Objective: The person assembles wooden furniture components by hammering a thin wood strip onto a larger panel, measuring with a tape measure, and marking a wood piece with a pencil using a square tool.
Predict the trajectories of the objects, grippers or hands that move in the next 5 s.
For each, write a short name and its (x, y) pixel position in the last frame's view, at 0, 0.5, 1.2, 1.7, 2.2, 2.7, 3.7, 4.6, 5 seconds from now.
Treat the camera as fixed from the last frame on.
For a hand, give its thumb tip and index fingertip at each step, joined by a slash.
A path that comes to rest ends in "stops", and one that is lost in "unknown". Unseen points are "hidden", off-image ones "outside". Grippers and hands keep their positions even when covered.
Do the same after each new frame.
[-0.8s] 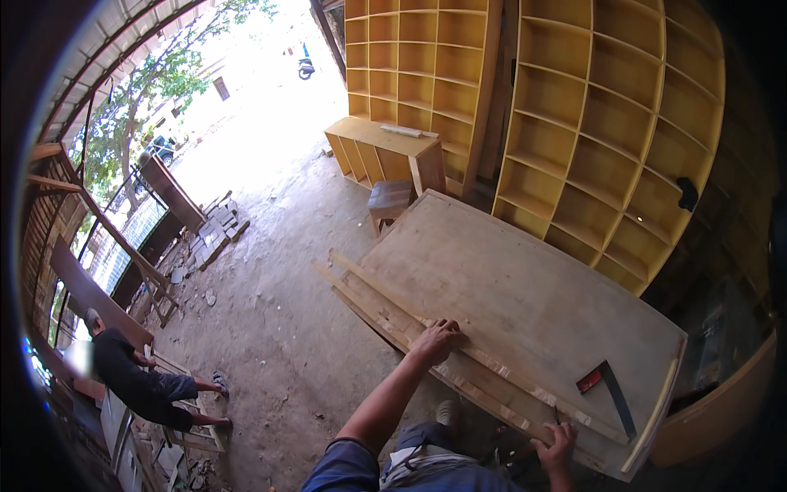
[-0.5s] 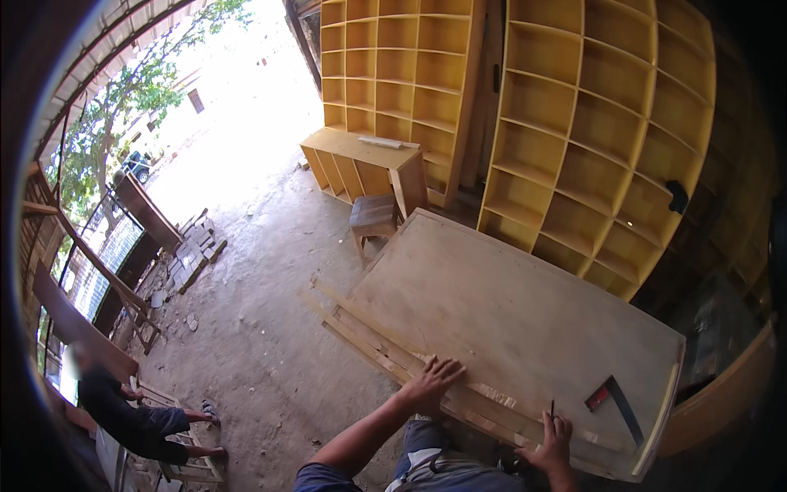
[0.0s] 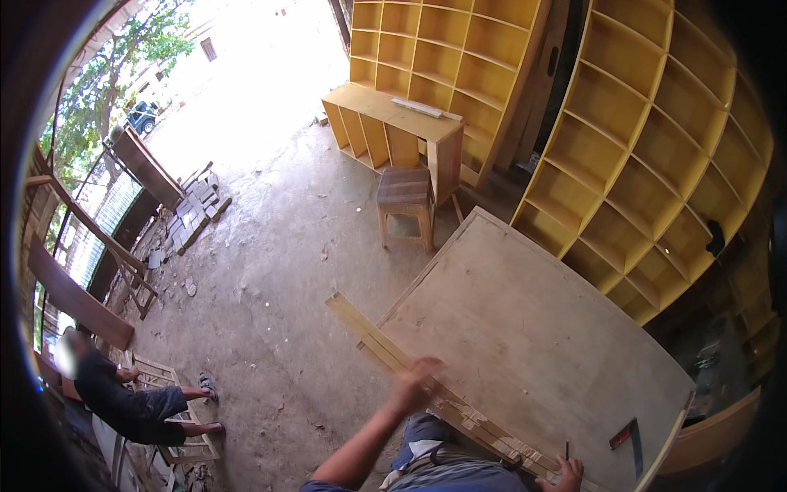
long thin wood strip: (461, 408) (460, 405) (458, 399) (460, 399) (459, 401) (457, 399) (452, 399) (509, 443) (521, 445)
long thin wood strip: (455, 417) (455, 412) (453, 406) (454, 406) (453, 408) (452, 407) (446, 406) (502, 449) (514, 451)
dark pencil: (567, 451) (557, 449) (550, 447) (548, 448) (546, 448) (545, 451) (541, 449) (525, 437) (645, 448)
left hand: (443, 382)/(442, 367) (345, 303)/(338, 295) (352, 303)/(347, 295) (351, 302)/(347, 295) (350, 300)/(344, 293) (351, 299)/(347, 291) (348, 297)/(341, 282) (483, 445)/(506, 432) (475, 435)/(495, 422)
right hand: (545, 476)/(558, 455) (543, 472)/(548, 454) (541, 463)/(548, 442) (542, 461)/(544, 458) (533, 466)/(540, 449) (530, 467)/(542, 448) (519, 473)/(535, 454) (507, 459)/(524, 441) (622, 464)/(639, 450)

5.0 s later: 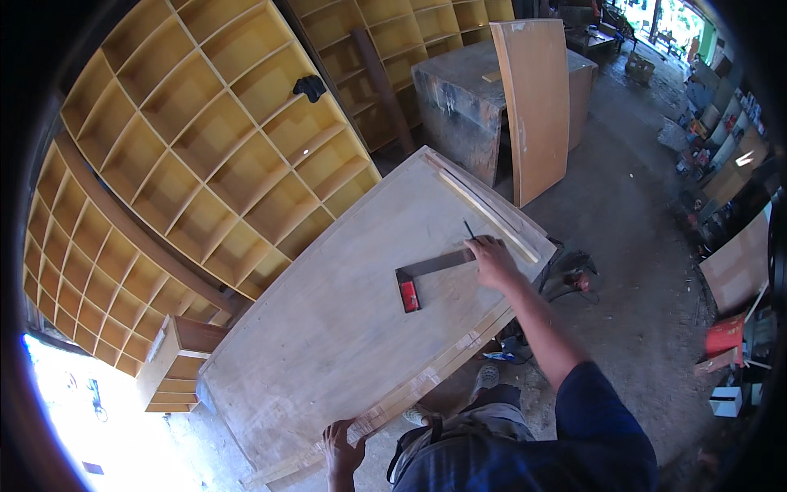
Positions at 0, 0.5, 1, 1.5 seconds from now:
long thin wood strip: (400, 394) (434, 368) stops
long thin wood strip: (405, 401) (439, 376) stops
try square with red handle: (424, 269) (427, 277) (505, 281) (514, 306)
left hand: (364, 439)/(353, 422) (437, 394)/(424, 372) (503, 341)/(487, 301) (492, 339)/(489, 307)
right hand: (480, 264)/(467, 242) (480, 281)/(473, 260) (536, 330)/(544, 313) (536, 349)/(548, 335)

